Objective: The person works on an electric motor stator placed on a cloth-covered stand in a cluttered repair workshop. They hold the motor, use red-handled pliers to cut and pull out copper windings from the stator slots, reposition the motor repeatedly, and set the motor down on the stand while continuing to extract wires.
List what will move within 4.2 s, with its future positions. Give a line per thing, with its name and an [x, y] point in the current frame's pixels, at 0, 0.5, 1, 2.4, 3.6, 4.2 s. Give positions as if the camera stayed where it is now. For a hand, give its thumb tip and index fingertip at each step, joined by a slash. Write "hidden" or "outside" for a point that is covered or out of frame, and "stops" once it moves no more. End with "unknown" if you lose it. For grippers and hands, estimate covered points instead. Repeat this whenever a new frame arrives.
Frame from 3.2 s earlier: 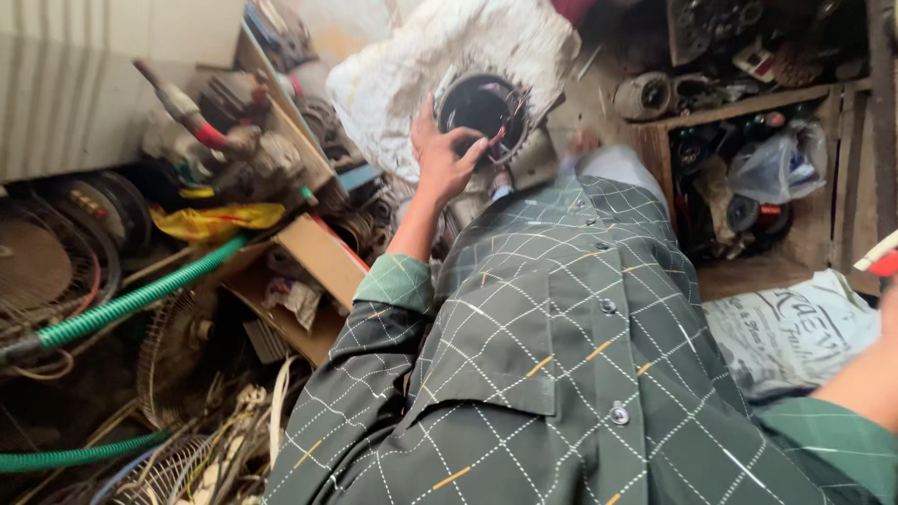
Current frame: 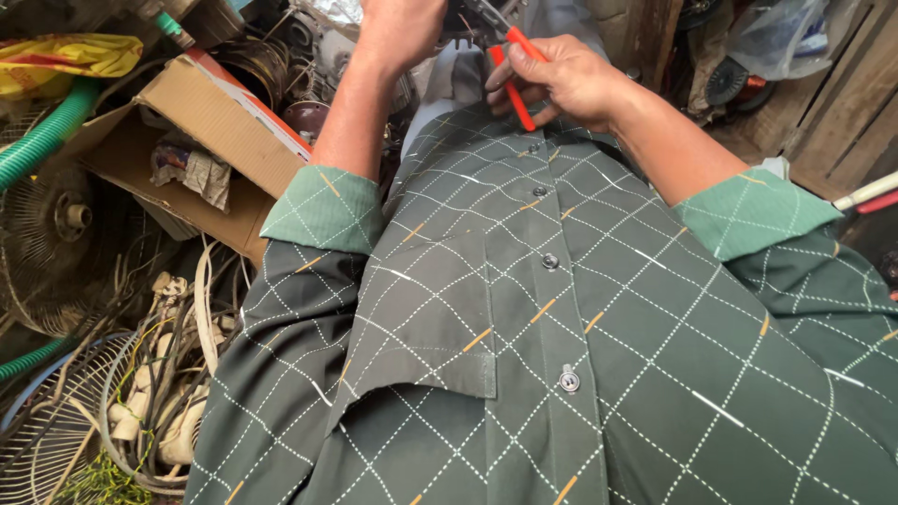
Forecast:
red-handled pliers: [508, 49] [513, 41] [512, 45] outside [516, 32] [524, 30]
right hand: [512, 49]/[498, 84] [505, 61]/[524, 68] [509, 54]/[513, 83] outside [516, 63]/[507, 62] [521, 62]/[532, 60]

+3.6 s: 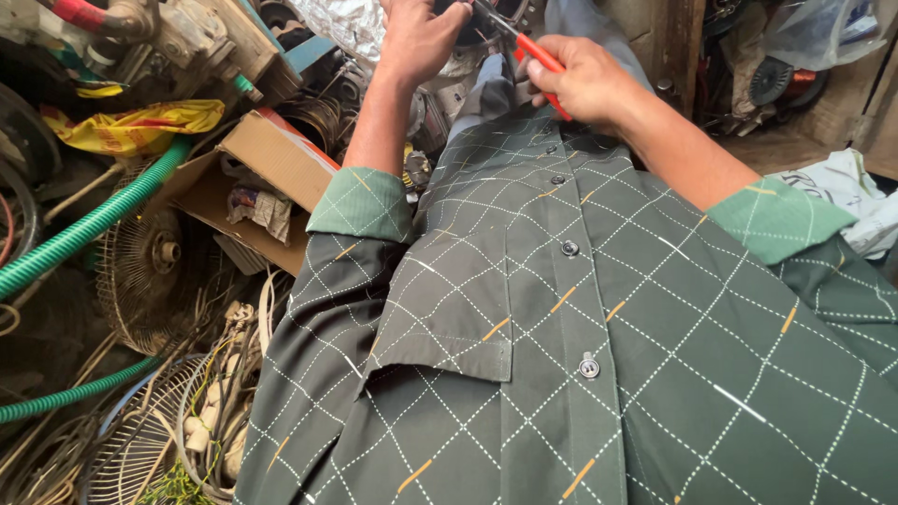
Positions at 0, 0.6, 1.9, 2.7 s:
left hand: [465, 7]/outside [467, 9]/[455, 9] [464, 25]/[461, 9] [455, 31]/[451, 12]
right hand: [529, 71]/[521, 74] [532, 68]/[543, 65] [525, 68]/[534, 77] [520, 65]/[526, 90]

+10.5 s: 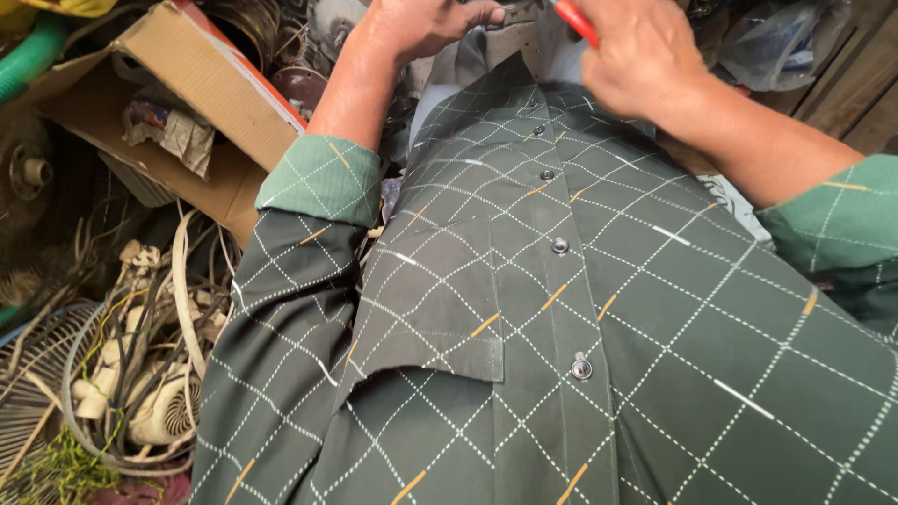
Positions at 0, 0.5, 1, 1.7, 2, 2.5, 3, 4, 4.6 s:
finned electric motor stator: hidden [512, 8] outside stops
red-handled pliers: [570, 17] [574, 37] [599, 11] [564, 23] [556, 14] outside [610, 26] outside [718, 20]
right hand: [585, 72]/[572, 61] [594, 67]/[574, 52] [601, 65]/[580, 50] [594, 67]/[572, 66] [591, 55]/[584, 52] [610, 46]/[665, 5] [631, 48]/[657, 30] [649, 19]/[660, 10] [660, 40]/[669, 35]

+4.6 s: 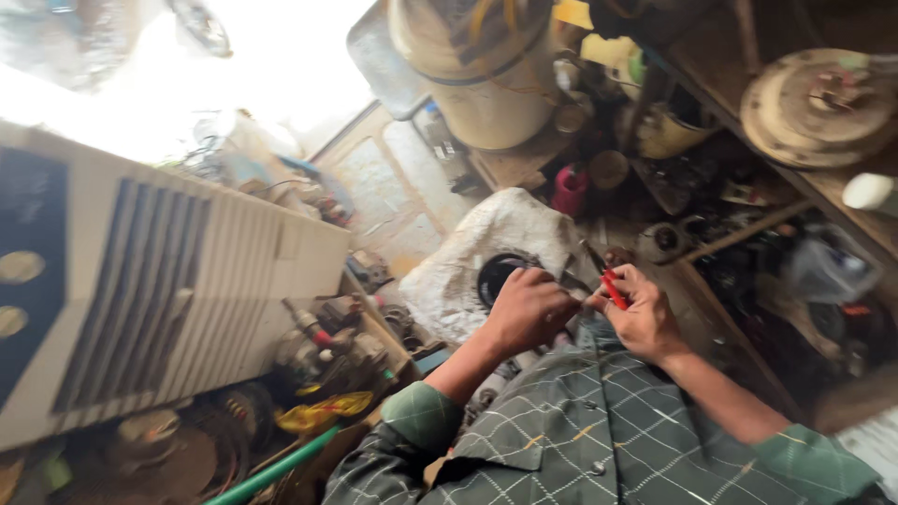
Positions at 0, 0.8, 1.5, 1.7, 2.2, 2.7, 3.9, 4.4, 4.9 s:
red-handled pliers: [608, 279] outside outside outside outside outside outside outside hidden
left hand: [572, 318]/[573, 300] [592, 313]/[588, 298] [653, 351]/[640, 340] [654, 345]/[640, 336] [680, 337]/[667, 327] [663, 370]/[646, 361] [624, 381]/[608, 374] [514, 332]/[479, 313] [523, 324]/[507, 294]
right hand: [594, 299]/[597, 295] outside outside outside outside outside outside [729, 220]/[733, 206] [528, 301]/[521, 285]

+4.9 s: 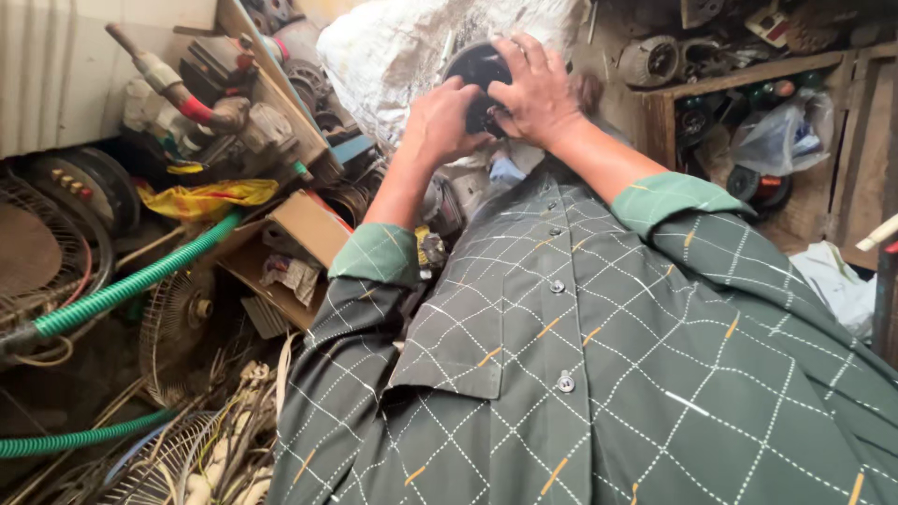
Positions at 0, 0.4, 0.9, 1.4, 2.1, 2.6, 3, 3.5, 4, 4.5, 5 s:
finned electric motor stator: [488, 84] [486, 96] [492, 99] [481, 114] [448, 144] [443, 201] [485, 79] [483, 96] [464, 87] [465, 104] [474, 111]
left hand: [485, 143]/[475, 99] [464, 149]/[485, 114] [480, 148]/[484, 131] [462, 16]/[464, 22] [420, 135]/[403, 113] [415, 173]/[400, 165] [432, 71]/[429, 52] [440, 89]/[435, 54] [484, 123]/[406, 57] [467, 100]/[421, 68] unknown
right hand: [497, 114]/[496, 90] [515, 76]/[518, 53] [523, 121]/[539, 81] [553, 87]/[491, 124] [495, 146]/[467, 149] [501, 167]/[459, 182] [543, 70]/[524, 52] [506, 145]/[543, 83] [572, 127]/[590, 82] [612, 139]/[637, 108] [550, 142]/[559, 120]

